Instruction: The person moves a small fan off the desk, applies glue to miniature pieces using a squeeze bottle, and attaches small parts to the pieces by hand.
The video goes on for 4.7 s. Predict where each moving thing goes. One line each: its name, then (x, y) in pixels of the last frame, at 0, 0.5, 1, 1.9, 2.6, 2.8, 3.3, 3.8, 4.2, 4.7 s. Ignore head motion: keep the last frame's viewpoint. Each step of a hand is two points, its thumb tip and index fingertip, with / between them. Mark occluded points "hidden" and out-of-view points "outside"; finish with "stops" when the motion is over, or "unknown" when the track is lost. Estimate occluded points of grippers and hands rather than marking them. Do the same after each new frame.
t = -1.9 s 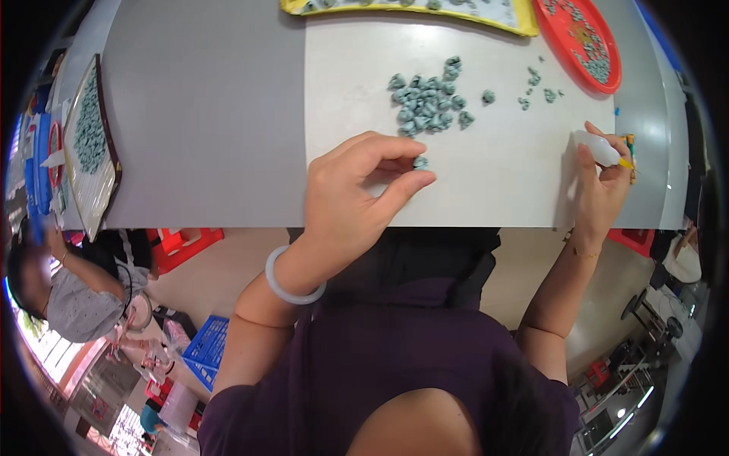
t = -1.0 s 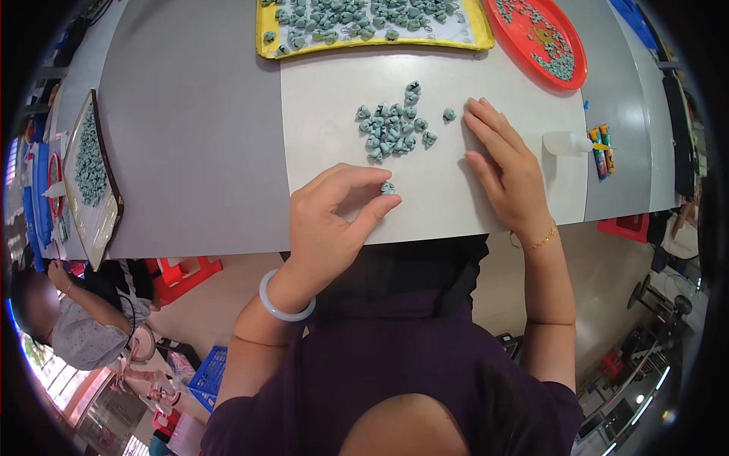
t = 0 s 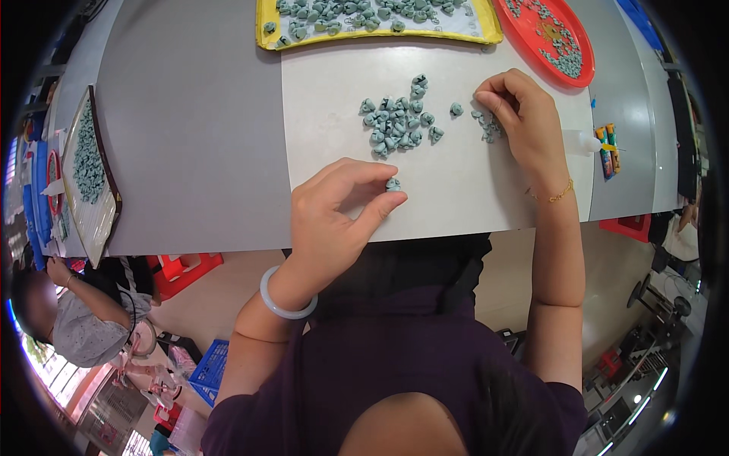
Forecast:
white squeeze glue bottle with yellow needle tip: (583, 142) (583, 142) (583, 142) (583, 142) (583, 142) (583, 142) (583, 142) (583, 142) (566, 142) (490, 184)
gray-green miniature piece: (391, 184) (391, 185) (393, 184) (396, 193) (394, 184) (372, 144) hidden hidden hidden hidden
gray-green miniature piece: hidden hidden hidden hidden hidden hidden hidden (344, 160) (389, 173) (392, 183)
tiny gray-green part: (475, 96) (477, 93) (458, 137) hidden hidden hidden hidden hidden hidden hidden
right hand: (484, 95)/(487, 96) (494, 95)/(492, 89) (467, 137)/(468, 132) (405, 197)/(408, 183) (405, 191)/(405, 179) (413, 181)/(408, 169) (419, 180)/(412, 170) (556, 186)/(605, 182) (562, 145)/(564, 121) (492, 184)/(492, 160)

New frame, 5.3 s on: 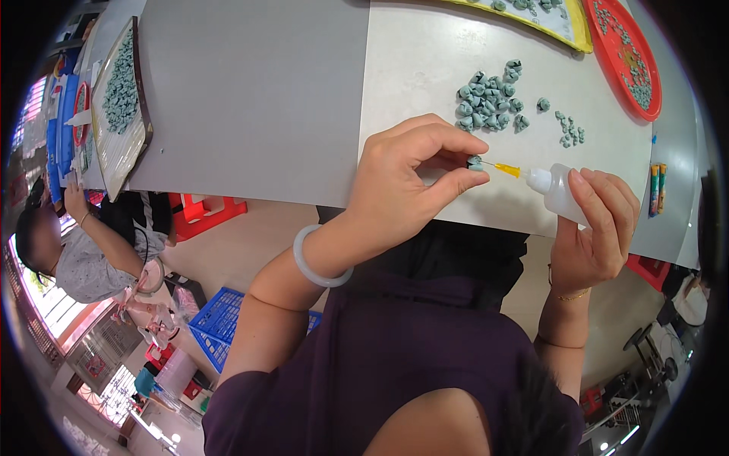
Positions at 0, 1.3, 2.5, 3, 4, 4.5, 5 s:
white squeeze glue bottle with yellow needle tip: (564, 192) (635, 167) stops
gray-green miniature piece: (474, 163) (467, 164) hidden (469, 163) (474, 174) (479, 173) (476, 179)
tiny gray-green part: hidden hidden (540, 142) (537, 140) (479, 173) hidden hidden
right hand: (568, 189)/(575, 172) (638, 175)/(660, 180) (556, 150)/(562, 146) (553, 147)/(558, 141) (489, 177)/(497, 174) (485, 177)/(492, 166) (480, 184)/(490, 173)

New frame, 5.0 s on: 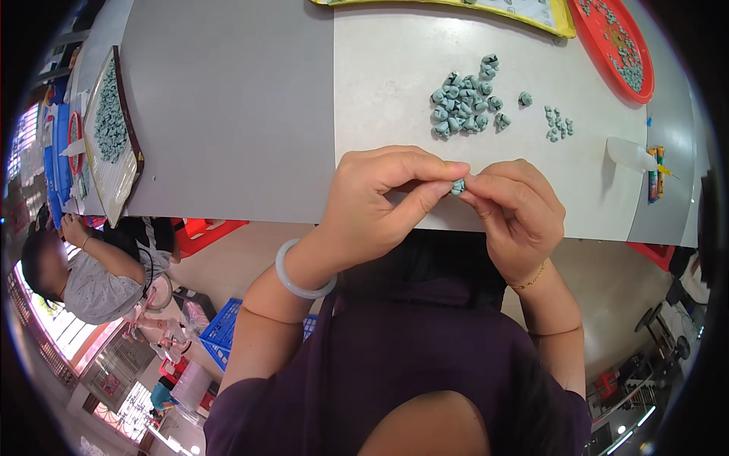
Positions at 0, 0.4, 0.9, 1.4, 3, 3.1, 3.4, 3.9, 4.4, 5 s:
white squeeze glue bottle with yellow needle tip: (630, 154) (630, 154) (630, 154) (630, 154) (555, 176) (552, 176) (557, 182) (550, 186) (551, 187) (567, 181)
left hand: (442, 183)/(461, 168) (446, 183)/(462, 173) (383, 38)/(386, 29) (444, 77)/(468, 66) (451, 171)/(450, 153) (449, 170)/(448, 150) (453, 178)/(448, 154) (456, 179)/(447, 155) (453, 179)/(452, 154) (454, 178)/(454, 154)
right hand: (463, 190)/(471, 179) (463, 189)/(477, 177) (479, 187)/(501, 165) (489, 177)/(495, 164) (542, 185)/(557, 149) (539, 185)/(553, 151) (561, 180)/(571, 163) (563, 183)/(561, 170) (563, 181)/(561, 168) (569, 176)/(577, 159)

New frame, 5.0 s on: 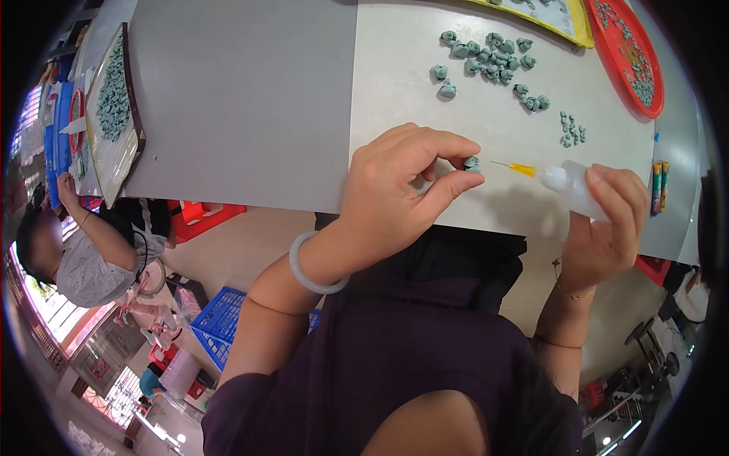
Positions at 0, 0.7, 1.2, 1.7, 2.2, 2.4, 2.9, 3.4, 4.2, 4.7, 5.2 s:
white squeeze glue bottle with yellow needle tip: (579, 188) (641, 171) stops
gray-green miniature piece: (472, 164) (459, 165) (467, 166) (467, 165) (468, 164) (468, 162) (473, 170) (471, 179) (464, 177) (467, 179) (459, 176)
tiny gray-green part: hidden hidden (554, 99) (549, 106) (527, 128) (516, 138) (482, 169) (475, 179) hidden hidden hidden
right hand: (580, 184)/(591, 167) (587, 138)/(594, 132) (569, 112)/(568, 103) (565, 117)/(565, 108) (568, 119)/(569, 111) (566, 117)/(564, 111) (494, 172)/(500, 168) (482, 178)/(493, 163) (468, 184)/(475, 169) stops

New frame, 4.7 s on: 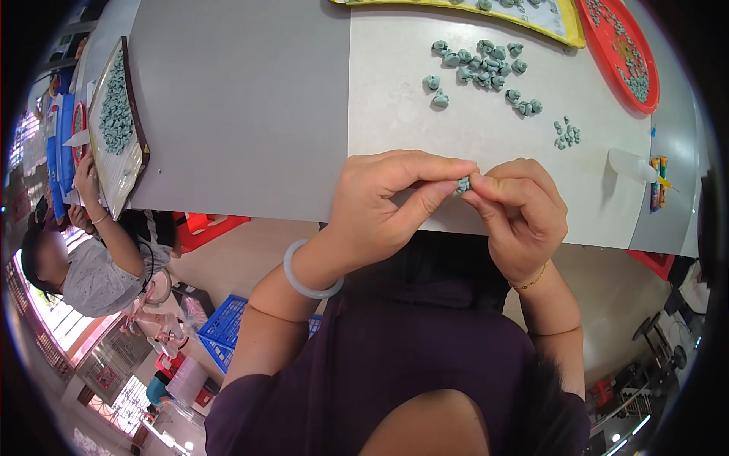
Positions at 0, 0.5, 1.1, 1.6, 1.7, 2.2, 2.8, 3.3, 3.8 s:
white squeeze glue bottle with yellow needle tip: (631, 165) (631, 165) (631, 165) (631, 165) (636, 166) (574, 192) (569, 190) (570, 187) (631, 160)
gray-green miniature piece: hidden hidden hidden (426, 128) (454, 158) (477, 159) (479, 161) (477, 162) (472, 165)
left hand: (450, 182)/(467, 167) (445, 188)/(461, 167) (422, 31)/(425, 14) (418, 119)/(427, 103) (450, 166)/(455, 138) (475, 175)/(480, 149) (480, 178)/(482, 151) (478, 178)/(480, 151) (468, 180)/(474, 150)
right hand: (465, 190)/(475, 177) (465, 190)/(472, 180) (490, 177)/(484, 164) (649, 185)/(667, 183) (625, 159)/(632, 142) (565, 187)/(579, 165) (574, 184)/(579, 167) (575, 183)/(580, 165) (627, 157)/(646, 155)

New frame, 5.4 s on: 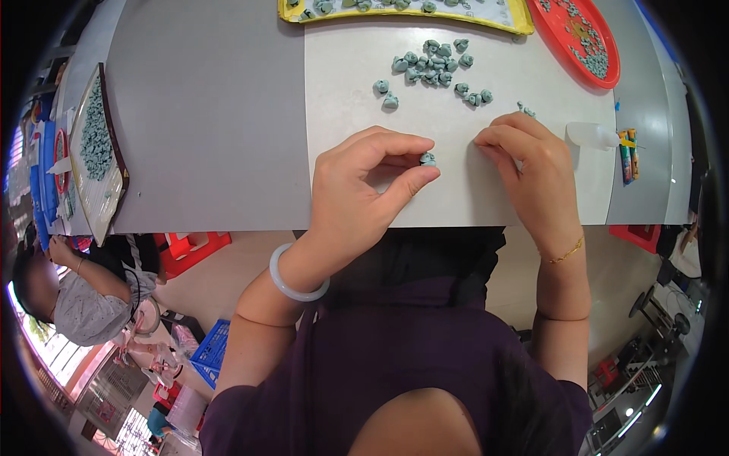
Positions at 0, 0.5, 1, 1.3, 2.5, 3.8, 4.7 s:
white squeeze glue bottle with yellow needle tip: (592, 136) (592, 136) (592, 136) (592, 136) (592, 136) (592, 136) (566, 158)
gray-green miniature piece: (382, 88) (382, 88) (382, 88) (382, 88) (382, 88) (387, 90) (421, 164)
tiny gray-green part: (475, 141) (476, 141) (440, 167) (430, 166) hidden hidden hidden
left hand: (430, 172)/(428, 146) (429, 173)/(427, 146) (421, 176)/(427, 149) (421, 177)/(427, 151) (411, 171)/(425, 157) (382, 98)/(384, 84) (422, 176)/(426, 154)
right hand: (496, 143)/(492, 138) (494, 147)/(494, 139) (458, 166)/(457, 161) (446, 169)/(444, 161) (430, 175)/(436, 163) (452, 169)/(449, 148) (557, 161)/(563, 131)

